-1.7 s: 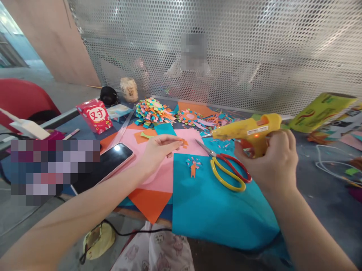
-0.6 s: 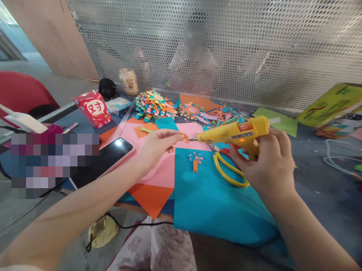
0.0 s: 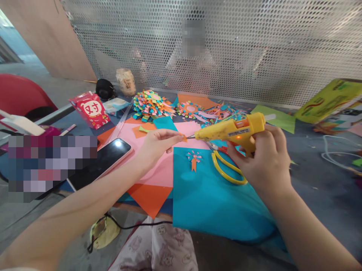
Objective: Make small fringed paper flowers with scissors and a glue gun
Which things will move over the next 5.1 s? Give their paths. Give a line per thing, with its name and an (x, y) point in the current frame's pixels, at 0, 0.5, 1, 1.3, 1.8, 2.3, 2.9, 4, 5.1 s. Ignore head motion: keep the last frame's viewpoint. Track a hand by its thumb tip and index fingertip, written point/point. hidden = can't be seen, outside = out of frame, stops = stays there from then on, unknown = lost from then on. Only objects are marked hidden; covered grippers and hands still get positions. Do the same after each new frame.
yellow glue gun: (236, 129) (237, 130) (233, 126) (257, 142) (263, 148) stops
small orange paper ribbon tail: (184, 139) (184, 138) (187, 138) (187, 138) (186, 138) (178, 130) (185, 139) (201, 154) (199, 165)
small fringed paper flower: (194, 158) (194, 158) (194, 158) (194, 158) (194, 158) (210, 150) (217, 152) (212, 149) (211, 157)
left hand: (185, 136)/(183, 137) (184, 135)/(181, 136) (185, 135)/(184, 136) (185, 136)/(184, 136) (185, 136)/(183, 136) (178, 129)/(174, 129) (184, 138)/(181, 138) (203, 157)/(199, 154) (199, 163)/(196, 162)
right hand: (230, 140)/(239, 140) (230, 140)/(239, 139) (228, 138)/(239, 138) (247, 139)/(258, 145) (201, 158)/(192, 156) (211, 141)/(209, 145) (207, 155)/(214, 146) (213, 152)/(215, 147) (210, 161)/(210, 153)

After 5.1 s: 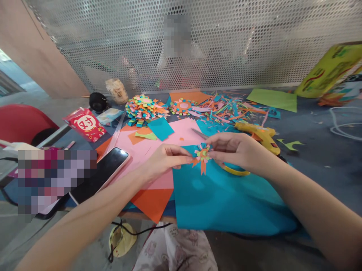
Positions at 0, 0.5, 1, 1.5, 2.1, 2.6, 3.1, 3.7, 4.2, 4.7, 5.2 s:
small orange paper ribbon tail: (196, 162) (196, 163) (195, 162) (195, 163) (195, 164) (196, 165) (196, 164) (197, 163) (196, 152) (191, 158) (192, 161)
small fringed paper flower: (203, 153) (202, 154) (203, 154) (203, 153) (202, 156) (202, 155) (202, 154) (202, 153) (203, 165) (200, 170) (200, 173)
left hand: (195, 160)/(193, 160) (198, 162)/(195, 163) (196, 161)/(193, 162) (192, 157)/(191, 160) (193, 157)/(193, 158) (196, 164)/(195, 160) (198, 164)/(195, 160) (196, 157)/(194, 159) (187, 145)/(190, 143) (195, 167)/(196, 147) (193, 172)/(199, 149)
right hand: (204, 156)/(205, 149) (204, 158)/(206, 151) (203, 157)/(206, 151) (204, 156)/(206, 149) (204, 157)/(201, 150) (205, 157)/(201, 149) (205, 155)/(203, 148) (203, 154)/(202, 145) (226, 180)/(211, 182) (213, 198)/(208, 196) (211, 203)/(208, 195)

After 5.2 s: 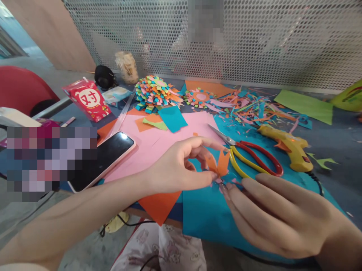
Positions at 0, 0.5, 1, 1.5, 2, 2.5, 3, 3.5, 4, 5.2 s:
small orange paper ribbon tail: (212, 163) (213, 164) (213, 162) (211, 164) (213, 164) (212, 161) (210, 160) (217, 161) (213, 166) (205, 166)
small fringed paper flower: (223, 181) (224, 181) (223, 180) (223, 181) (224, 180) (223, 179) (221, 176) (224, 177) (222, 180) (215, 163)
left hand: (213, 177)/(224, 151) (213, 171)/(221, 150) (216, 174)/(223, 151) (215, 180)/(225, 152) (220, 181)/(225, 151) (215, 175)/(221, 151) (213, 172)/(222, 147) (222, 170)/(220, 145) (221, 170)/(235, 147) (216, 156)/(218, 129)
right hand: (232, 219)/(224, 206) (240, 217)/(226, 205) (237, 216)/(226, 205) (237, 211)/(226, 205) (232, 220)/(223, 204) (240, 210)/(226, 202) (246, 208)/(229, 203) (253, 209)/(234, 203) (257, 196)/(229, 189) (225, 167)/(228, 163)

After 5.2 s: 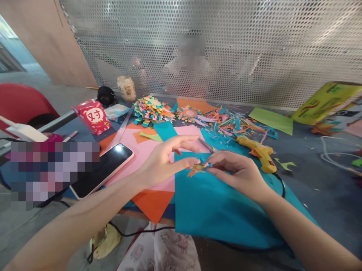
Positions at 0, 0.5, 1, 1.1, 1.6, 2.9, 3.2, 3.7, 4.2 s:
left hand: (198, 161)/(199, 141) (195, 157)/(189, 143) (191, 148)/(185, 143) (191, 148)/(184, 142) (191, 149)/(185, 144) (193, 150)/(196, 146) (200, 158)/(195, 139) (209, 170)/(206, 147) (195, 159)/(195, 150)
right hand: (205, 169)/(209, 167) (200, 176)/(201, 181) (214, 152)/(202, 156) (207, 158)/(204, 168) (207, 166)/(196, 164) (211, 153)/(200, 150) (198, 167)/(192, 162) (222, 176)/(220, 181) outside

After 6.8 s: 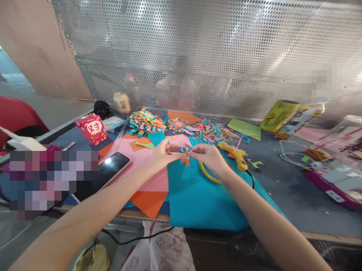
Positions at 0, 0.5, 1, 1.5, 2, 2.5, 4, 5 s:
small fringed paper flower: (185, 152) (183, 154) (187, 153) (188, 132) (159, 116) hidden hidden hidden
small teal paper rectangle: (157, 138) (157, 138) (157, 138) (157, 138) (157, 138) (157, 138) (171, 143) (181, 151)
left hand: (186, 154)/(177, 138) (186, 155)/(176, 143) (179, 147)/(176, 144) (180, 156)/(182, 155) (181, 160)/(183, 162) (181, 160)/(183, 162) (163, 133)/(167, 133) (182, 154)/(173, 155)
right hand: (184, 154)/(188, 154) (183, 154)/(183, 151) (186, 153)/(189, 151) (186, 137)/(189, 131) (161, 111)/(161, 112) (171, 135)/(174, 131) (177, 146)/(177, 138) (189, 155)/(199, 156)

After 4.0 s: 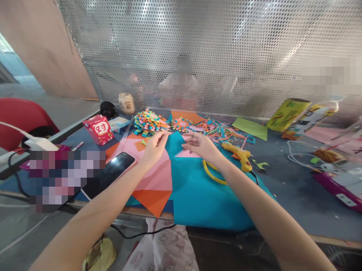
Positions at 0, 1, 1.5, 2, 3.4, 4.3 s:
small teal paper rectangle: (175, 144) (185, 151) (187, 149) (169, 127) (177, 125) (176, 127)
scissors with red and yellow handles: (212, 168) (212, 168) (212, 168) (211, 162) (205, 157) (204, 157)
left hand: (167, 134)/(170, 134) (185, 154)/(177, 156) (178, 148)/(172, 150) (166, 134)/(160, 137) (170, 134)/(164, 137) (169, 134)/(164, 136)
right hand: (180, 147)/(181, 138) (193, 156)/(203, 156) (202, 152)/(208, 154) (216, 169)/(214, 162) (193, 158)/(203, 158) (192, 157)/(204, 158)

